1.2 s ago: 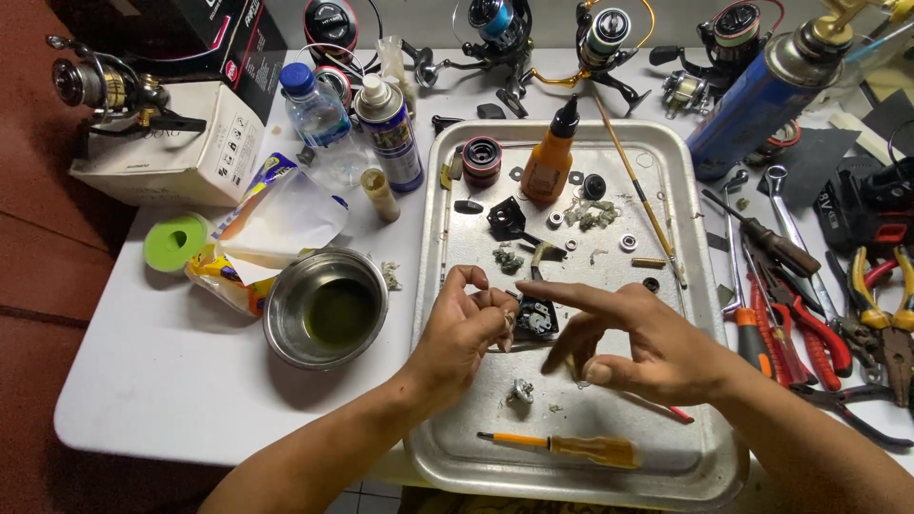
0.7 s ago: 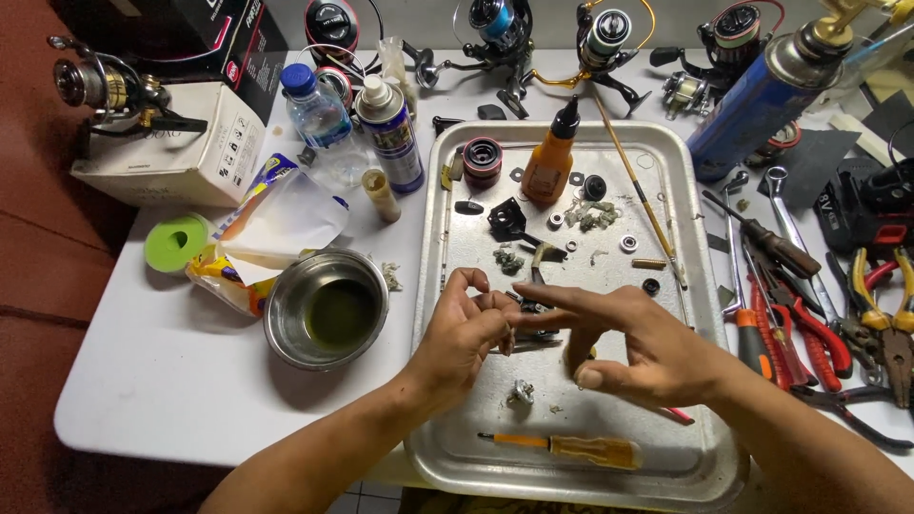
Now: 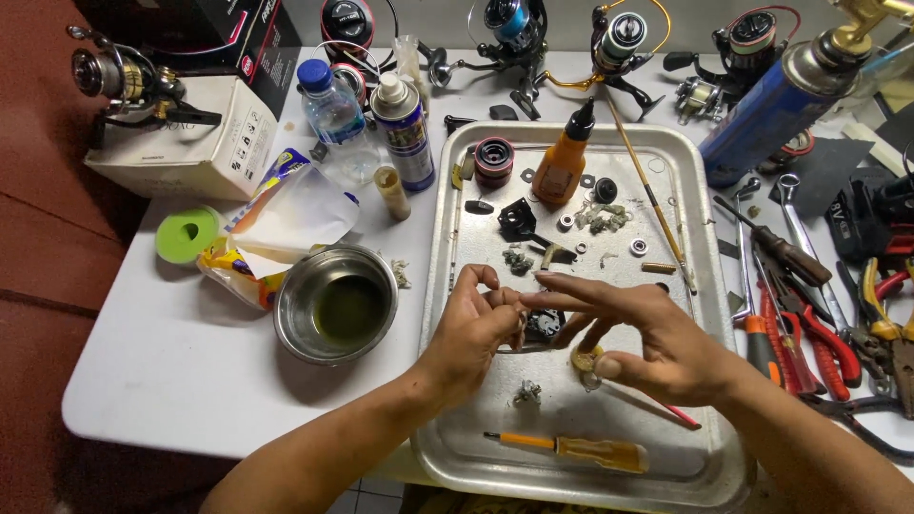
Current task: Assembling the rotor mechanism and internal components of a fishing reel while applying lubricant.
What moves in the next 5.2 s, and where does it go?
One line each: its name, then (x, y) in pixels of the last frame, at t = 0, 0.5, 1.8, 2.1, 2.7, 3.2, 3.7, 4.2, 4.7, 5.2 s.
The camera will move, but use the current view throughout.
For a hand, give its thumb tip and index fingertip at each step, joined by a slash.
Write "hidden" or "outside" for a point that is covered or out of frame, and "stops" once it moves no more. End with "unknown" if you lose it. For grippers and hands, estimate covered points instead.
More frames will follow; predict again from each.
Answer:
steel bowl with dark liquid: (336, 303) (336, 303) (336, 303) (336, 303) (336, 303) (336, 303) (327, 306) (280, 323) (203, 351) (218, 352)
small metal reel part: (518, 323) (512, 313) (513, 322) (512, 320) (512, 320) (513, 317) (444, 247) (382, 257) (314, 270) (509, 285)
crumpled greasy tissue wad: hidden (663, 356) hidden hidden hidden hidden (658, 377) stops
left hand: (515, 312)/(498, 288) (502, 316)/(483, 279) (507, 326)/(490, 285) (503, 321)/(486, 283) (510, 315)/(488, 278) (510, 313)/(486, 273) (442, 247)/(410, 221) (383, 254)/(346, 231) (313, 271)/(278, 245) (506, 291)/(482, 251)
right hand: (596, 361)/(542, 274) (664, 382)/(677, 339) (580, 334)/(543, 291) (581, 332)/(542, 290) (577, 334)/(536, 262) (580, 333)/(538, 261) (604, 323)/(563, 249) (639, 302)/(611, 232) (648, 293)/(622, 226) (610, 324)/(571, 243)

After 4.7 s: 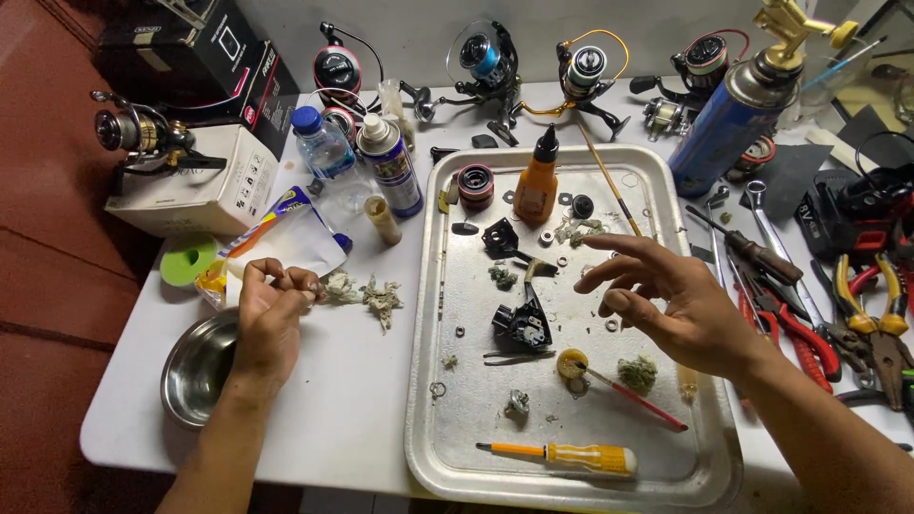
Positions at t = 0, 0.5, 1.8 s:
small metal reel part: (311, 293) (489, 296) (527, 304)
left hand: (310, 294)/(278, 271) (486, 302)/(463, 266) (526, 293)/(503, 280)
right hand: (609, 295)/(584, 236) (570, 324)/(535, 253) (598, 332)/(568, 248)

